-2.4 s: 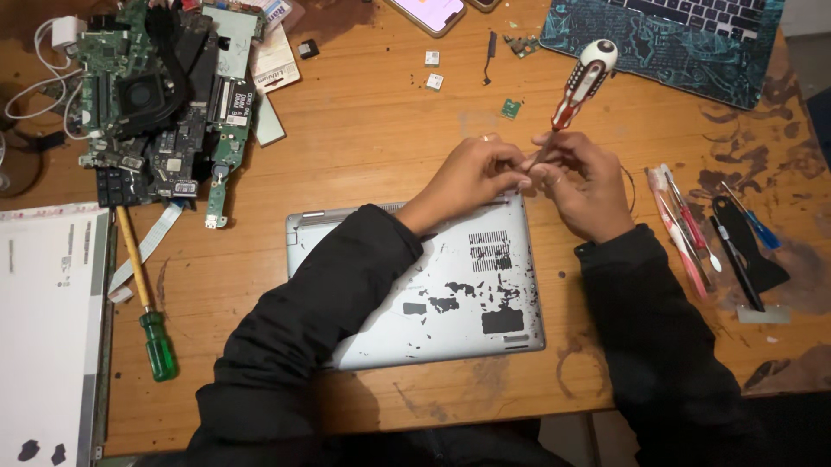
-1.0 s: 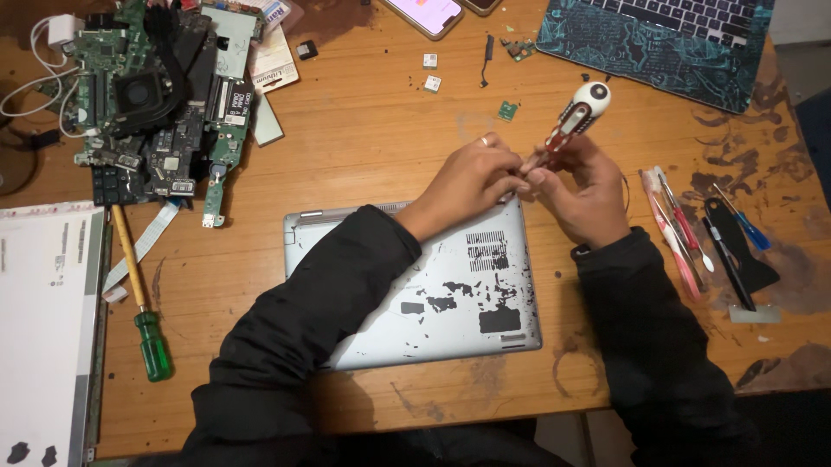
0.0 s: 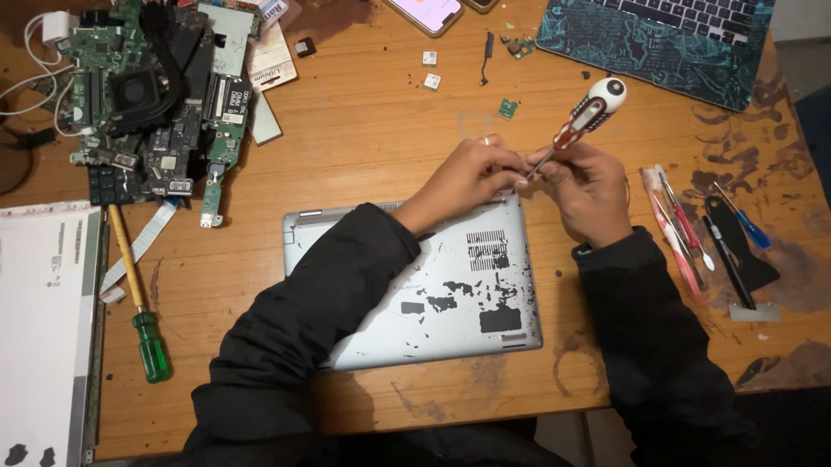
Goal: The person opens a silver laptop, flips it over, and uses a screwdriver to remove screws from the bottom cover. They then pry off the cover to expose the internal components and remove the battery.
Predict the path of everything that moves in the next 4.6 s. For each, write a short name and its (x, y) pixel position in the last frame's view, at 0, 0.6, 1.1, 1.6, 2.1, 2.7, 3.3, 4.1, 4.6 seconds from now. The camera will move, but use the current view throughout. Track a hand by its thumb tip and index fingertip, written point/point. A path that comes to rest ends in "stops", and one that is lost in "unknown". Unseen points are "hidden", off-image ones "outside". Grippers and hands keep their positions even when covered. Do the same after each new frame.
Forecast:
right hand: (543, 165)/(534, 158) (545, 164)/(535, 157) (545, 163)/(535, 157) (557, 155)/(587, 117) (554, 147)/(576, 137) (561, 157)/(559, 132) (545, 156)/(533, 150) (552, 153)/(551, 125) (550, 155)/(553, 144)

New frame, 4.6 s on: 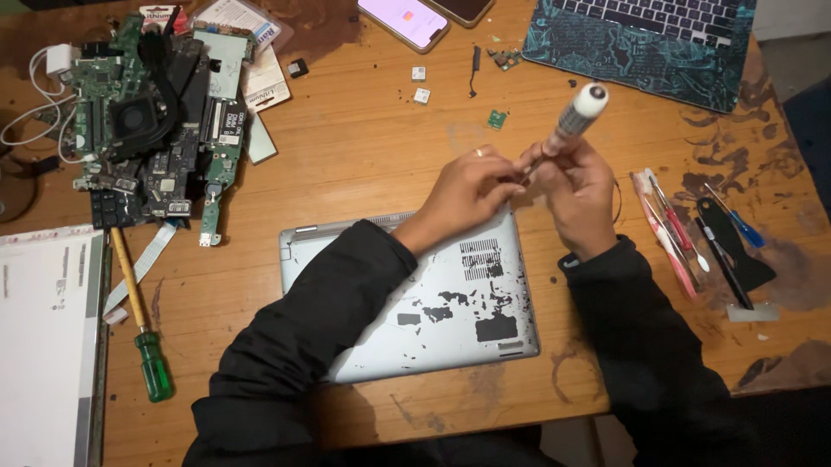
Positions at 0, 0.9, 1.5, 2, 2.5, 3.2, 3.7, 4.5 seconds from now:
stars-and-stripes handled screwdriver: (567, 128) (561, 131) (395, 119) (385, 142) (396, 147) (395, 154) (381, 147) (373, 139)
left hand: (525, 193)/(522, 175) (510, 194)/(515, 178) (388, 199)/(389, 188) (389, 206)/(389, 193) (392, 210)/(391, 200) (391, 210)/(390, 203) (390, 212)/(382, 191) (389, 203)/(386, 194)
right hand: (540, 166)/(543, 156) (537, 161)/(547, 128) (395, 166)/(389, 125) (392, 173)/(377, 143) (390, 192)/(379, 152) (391, 181)/(384, 164) (377, 193)/(378, 183) (388, 187)/(378, 174)

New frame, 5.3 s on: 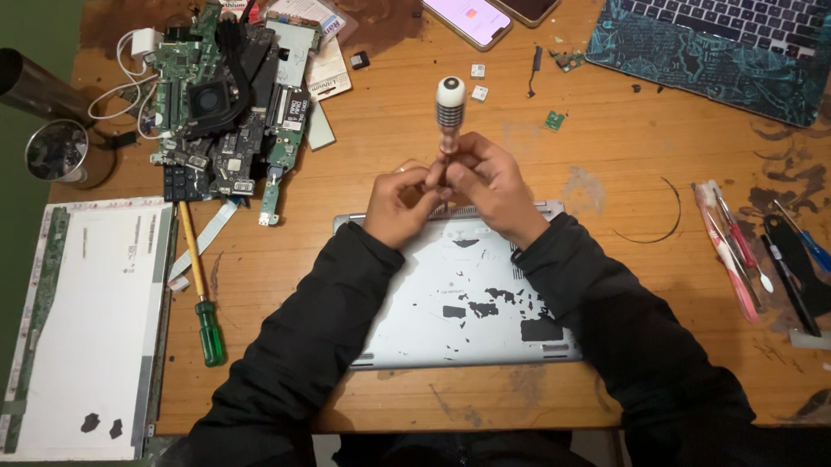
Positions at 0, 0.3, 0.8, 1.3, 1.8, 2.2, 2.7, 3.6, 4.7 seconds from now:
stars-and-stripes handled screwdriver: (449, 123) (455, 128) (453, 123) (416, 106) (299, 138) (306, 148) (291, 157) (278, 163) (297, 170)
left hand: (445, 195)/(444, 187) (446, 198)/(444, 179) (448, 193)/(443, 161) (394, 197)/(393, 180) (330, 209)/(331, 199) (330, 210)/(324, 191) (331, 214)/(328, 204) (329, 209)/(327, 199) (338, 214)/(330, 196)
right hand: (452, 173)/(444, 158) (456, 164)/(447, 148) (455, 173)/(447, 148) (412, 167)/(414, 114) (317, 179)/(304, 113) (305, 184)/(299, 134) (298, 186)/(311, 174) (310, 201)/(303, 181) (305, 206)/(304, 191)

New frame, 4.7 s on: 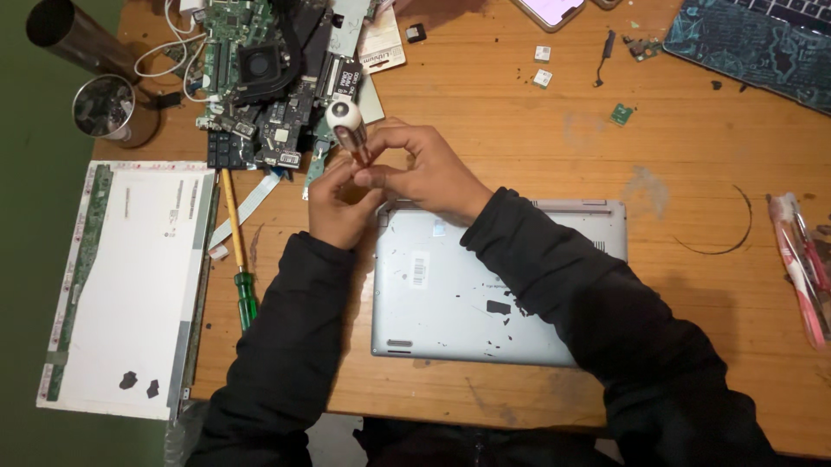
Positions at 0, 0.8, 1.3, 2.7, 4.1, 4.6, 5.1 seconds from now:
stars-and-stripes handled screwdriver: (352, 140) (344, 132) (329, 210) (456, 232) (548, 239) (549, 239) (566, 238)
left hand: (384, 188)/(376, 167) (370, 202)/(371, 191) (369, 282)/(367, 269) (452, 279)/(462, 271) (528, 289)/(533, 251) (525, 291)/(516, 267) (524, 289)/(514, 269)
right hand: (357, 180)/(357, 163) (368, 176)/(352, 158) (358, 250)/(338, 237) (458, 270)/(446, 245) (537, 255)/(519, 244) (536, 258)/(518, 247) (538, 266)/(544, 240)

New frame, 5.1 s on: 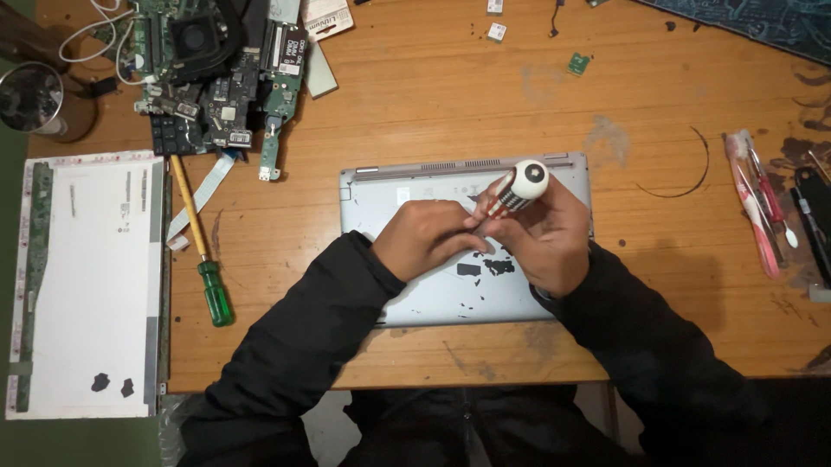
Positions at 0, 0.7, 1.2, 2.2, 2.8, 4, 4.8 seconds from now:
stars-and-stripes handled screwdriver: (513, 195) (498, 200) (499, 199) (485, 214) (469, 221) (472, 220) (465, 234)
left hand: (482, 251)/(471, 232) (464, 235)/(477, 229) (467, 237)/(474, 230) (458, 235)/(466, 229) (449, 238)/(468, 223) (457, 241)/(465, 232) (449, 243)/(471, 219)
right hand: (489, 225)/(492, 198) (493, 216)/(474, 206) (501, 234)/(492, 200) (472, 229)/(458, 213) (477, 237)/(476, 234) (484, 230)/(464, 231) (493, 231)/(454, 220)

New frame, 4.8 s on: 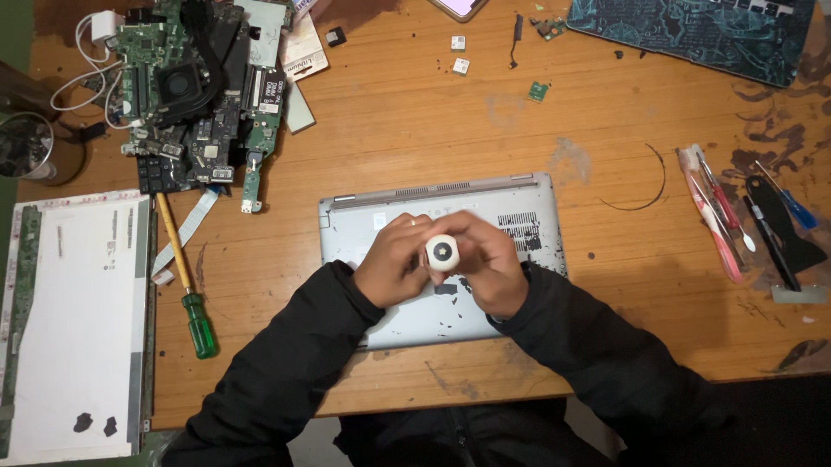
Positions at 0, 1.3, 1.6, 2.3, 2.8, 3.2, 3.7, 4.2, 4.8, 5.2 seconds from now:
stars-and-stripes handled screwdriver: (441, 254) (440, 244) (434, 252) (418, 249) (432, 242) (448, 231) (452, 257) (651, 191) (709, 248) (700, 258)
left hand: (431, 265)/(450, 241) (442, 263)/(444, 250) (445, 269)/(440, 249) (443, 267)/(434, 252) (433, 261)/(441, 248) (448, 269)/(433, 256) (452, 276)/(427, 261) (410, 248)/(397, 255) stops
right hand: (467, 250)/(431, 242) (445, 283)/(443, 252) (430, 271)/(430, 247) (432, 287)/(428, 258) (432, 285)/(422, 259) (446, 268)/(436, 253) (442, 280)/(440, 261) (587, 211)/(574, 203) (641, 252)/(646, 247) (638, 258)/(643, 248)

